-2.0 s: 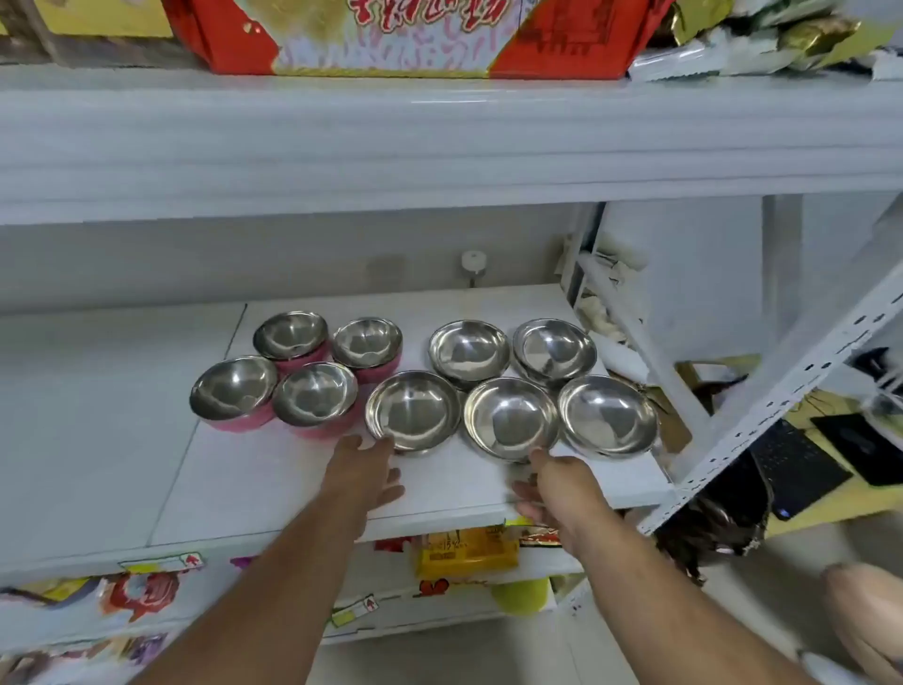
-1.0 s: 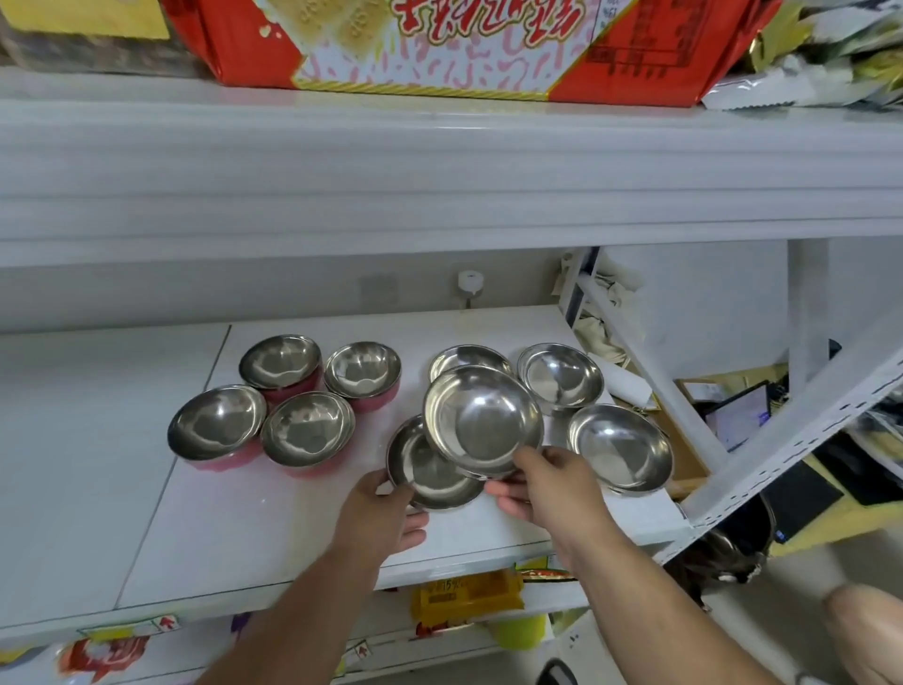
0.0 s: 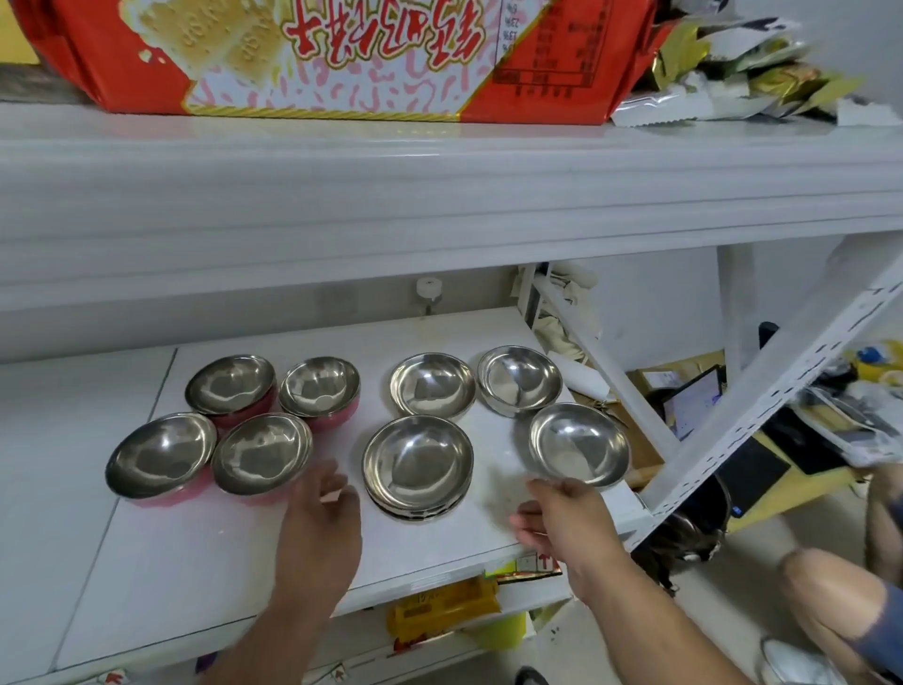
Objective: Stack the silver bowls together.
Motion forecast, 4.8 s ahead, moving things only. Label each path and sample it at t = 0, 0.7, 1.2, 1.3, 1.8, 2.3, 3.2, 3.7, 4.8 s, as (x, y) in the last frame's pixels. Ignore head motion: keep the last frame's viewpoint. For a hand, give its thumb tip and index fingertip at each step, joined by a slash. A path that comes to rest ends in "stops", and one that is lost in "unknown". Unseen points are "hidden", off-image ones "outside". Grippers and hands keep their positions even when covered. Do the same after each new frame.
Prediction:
silver steel bowl: (432, 386) (432, 386) (432, 386) (432, 386) (432, 386) (422, 368) (417, 448) (413, 455) (424, 486)
silver steel bowl: (578, 445) (581, 445) (580, 446) (581, 447) (587, 453) (590, 445) (530, 403) (467, 404) (423, 446)
left hand: (350, 494)/(346, 472) (399, 467)/(371, 451) (391, 489)/(385, 482) (391, 489)/(383, 482) (400, 387)/(390, 398) (389, 385)/(391, 393) (365, 466)/(373, 469) (369, 455)/(373, 471) (411, 379)/(411, 363)
right hand: (530, 483)/(528, 493) (621, 476)/(603, 497) (607, 480)/(594, 486) (607, 482)/(593, 487) (610, 491)/(597, 498) (619, 485)/(606, 491) (563, 441)/(549, 450) (510, 432)/(496, 439) (565, 404)/(563, 417)

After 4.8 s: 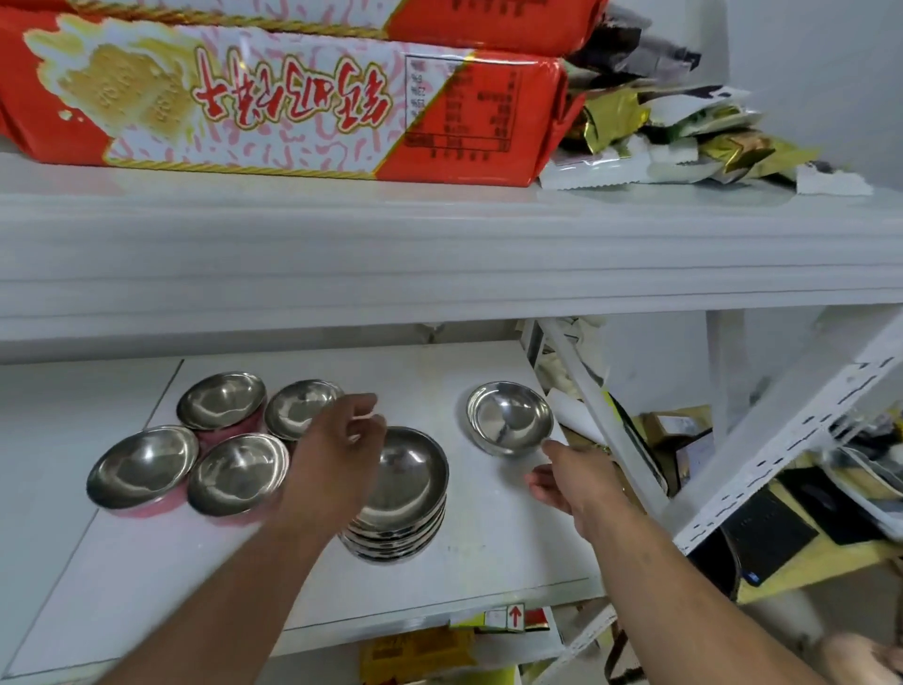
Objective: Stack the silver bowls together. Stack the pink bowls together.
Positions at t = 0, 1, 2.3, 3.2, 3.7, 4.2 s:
silver steel bowl: (392, 547) (392, 547) (392, 547) (441, 520) stops
silver steel bowl: (392, 535) (392, 535) (392, 535) (440, 510) stops
silver steel bowl: (394, 523) (394, 523) (394, 523) (441, 499) stops
silver steel bowl: (399, 479) (399, 479) (399, 479) (440, 487) (443, 479) (443, 479)
silver steel bowl: (508, 418) (520, 400) (384, 469) (438, 442) stops
left hand: (377, 414)/(381, 398) (473, 371)/(489, 392) (323, 477)/(348, 461) (384, 457)/(405, 461) (326, 486)/(334, 481) (63, 530)/(76, 527)
right hand: (546, 450)/(542, 463) (567, 397)/(548, 407) (452, 480)/(421, 482) (492, 435)/(470, 443) (451, 541)/(431, 569) (262, 510)/(244, 525)

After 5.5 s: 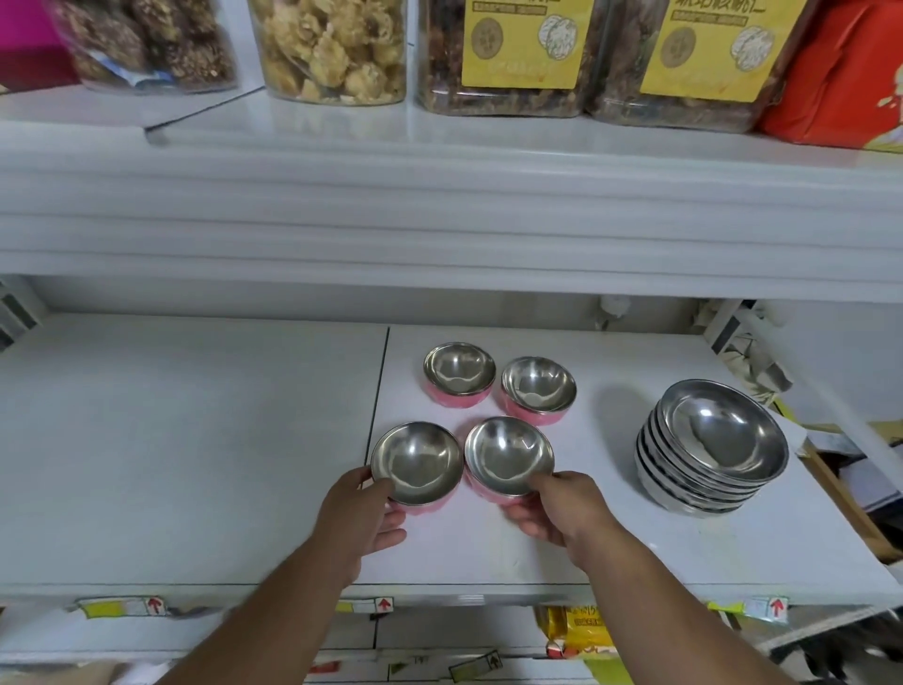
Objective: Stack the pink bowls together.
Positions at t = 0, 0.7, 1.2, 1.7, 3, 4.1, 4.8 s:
pink bowl with steel interior: (416, 465) (436, 500) (443, 510) stops
pink bowl with steel interior: (508, 458) (456, 443) (445, 477) (445, 477) (445, 477) (445, 477) (441, 495)
pink bowl with steel interior: (459, 373) (459, 373) (459, 373) (459, 373) (437, 419) (445, 486) (441, 478)
pink bowl with steel interior: (536, 388) (536, 388) (536, 388) (536, 388) (546, 383) (446, 435) (441, 429)
left hand: (390, 491)/(396, 475) (410, 482)/(415, 477) (371, 450)/(375, 459) (435, 373)/(424, 380) (391, 417)/(399, 413) (387, 448)/(387, 448) (395, 444)/(412, 437)
right hand: (536, 492)/(521, 499) (491, 461)/(481, 467) (520, 449)/(517, 461) (545, 415)/(533, 426) (571, 413)/(557, 419) (498, 436)/(498, 456) (490, 432)/(455, 443)

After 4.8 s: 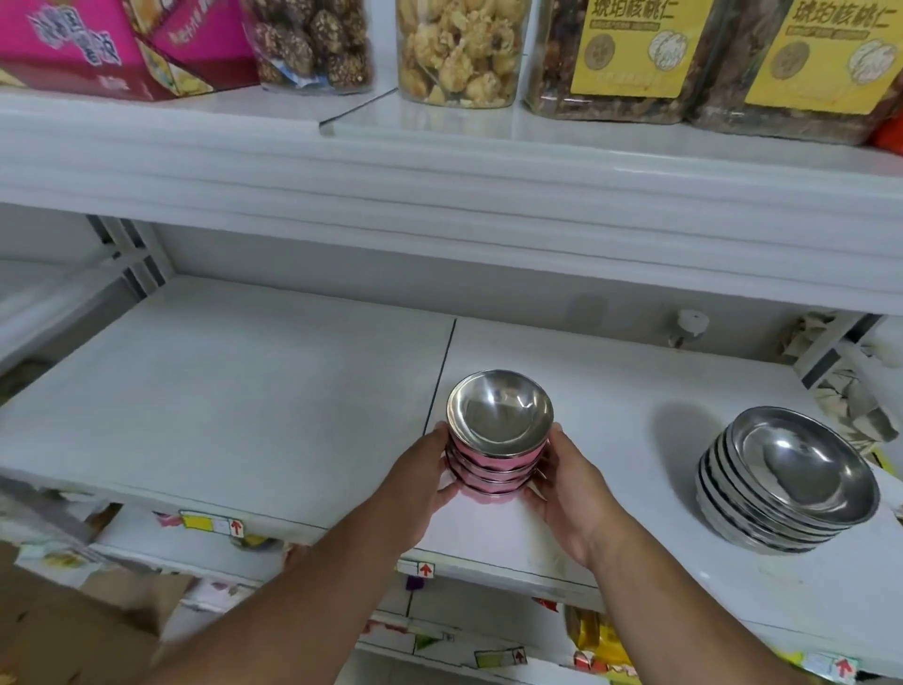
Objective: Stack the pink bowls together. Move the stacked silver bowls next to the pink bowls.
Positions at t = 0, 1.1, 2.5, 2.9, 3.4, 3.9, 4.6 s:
pink bowl with steel interior: (488, 493) (351, 426) (371, 372) stops
pink bowl with steel interior: (491, 477) (348, 410) (368, 357) (373, 350) stops
pink bowl with steel interior: (494, 460) (344, 394) (365, 342) (371, 334) stops
pink bowl with steel interior: (498, 417) (350, 355) (366, 311) stops
left hand: (455, 422)/(470, 419) (305, 352)/(327, 362) (334, 334)/(347, 328) (339, 368)/(333, 365) (430, 442)/(417, 409) (542, 515)/(520, 462) (755, 585)/(707, 519)
right hand: (545, 426)/(510, 431) (382, 362)/(355, 370) (387, 339)/(362, 344) (395, 354)/(401, 365) (463, 440)/(481, 407) (581, 523)/(598, 478) (850, 622)/(845, 572)

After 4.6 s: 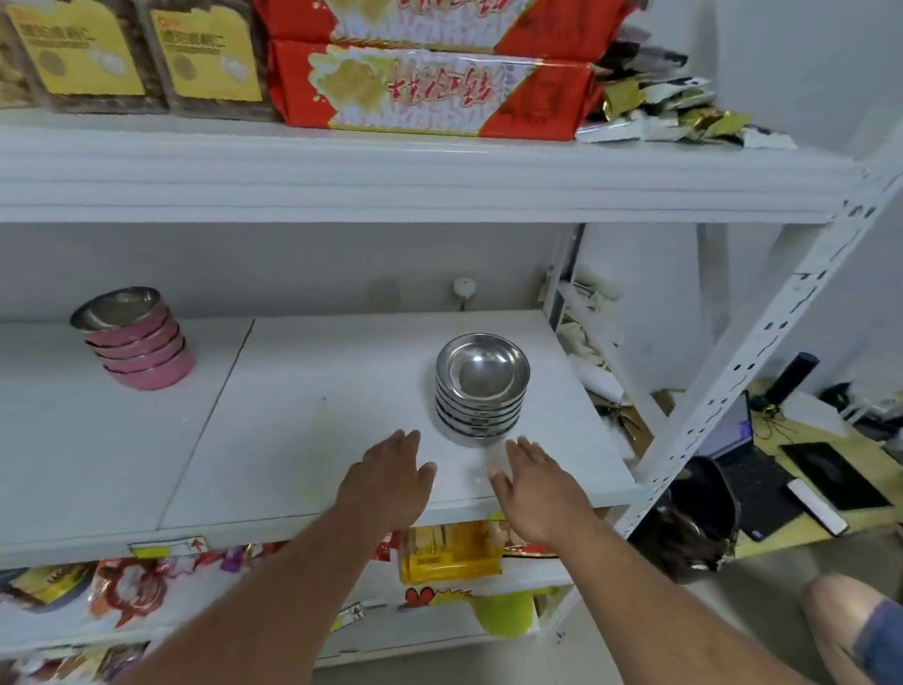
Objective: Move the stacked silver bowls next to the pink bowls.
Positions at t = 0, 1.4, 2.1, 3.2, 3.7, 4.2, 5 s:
silver steel bowl: (476, 432) (481, 433) (371, 451) (207, 446) (172, 434) (181, 431) (196, 402)
silver steel bowl: (477, 421) (480, 424) (369, 442) (206, 437) (173, 425) (184, 423) (201, 395)
silver steel bowl: (478, 410) (480, 414) (369, 432) (206, 428) (176, 417) (185, 415) (204, 386)
silver steel bowl: (480, 398) (480, 404) (366, 420) (205, 417) (176, 407) (188, 406) (204, 376)
silver steel bowl: (483, 370) (476, 369) (360, 380) (205, 377) (187, 370) (193, 371) (197, 342)
left hand: (431, 459)/(413, 424) (436, 372)/(445, 379) (297, 388)/(321, 392) (119, 381)/(159, 387) (116, 369)/(151, 373) (130, 404)/(145, 394) (183, 408)/(177, 365)
right hand: (494, 466)/(510, 436) (527, 355)/(505, 371) (410, 364)/(389, 379) (248, 363)/(237, 377) (220, 363)/(207, 376) (237, 388)/(252, 401) (224, 395)/(236, 377)

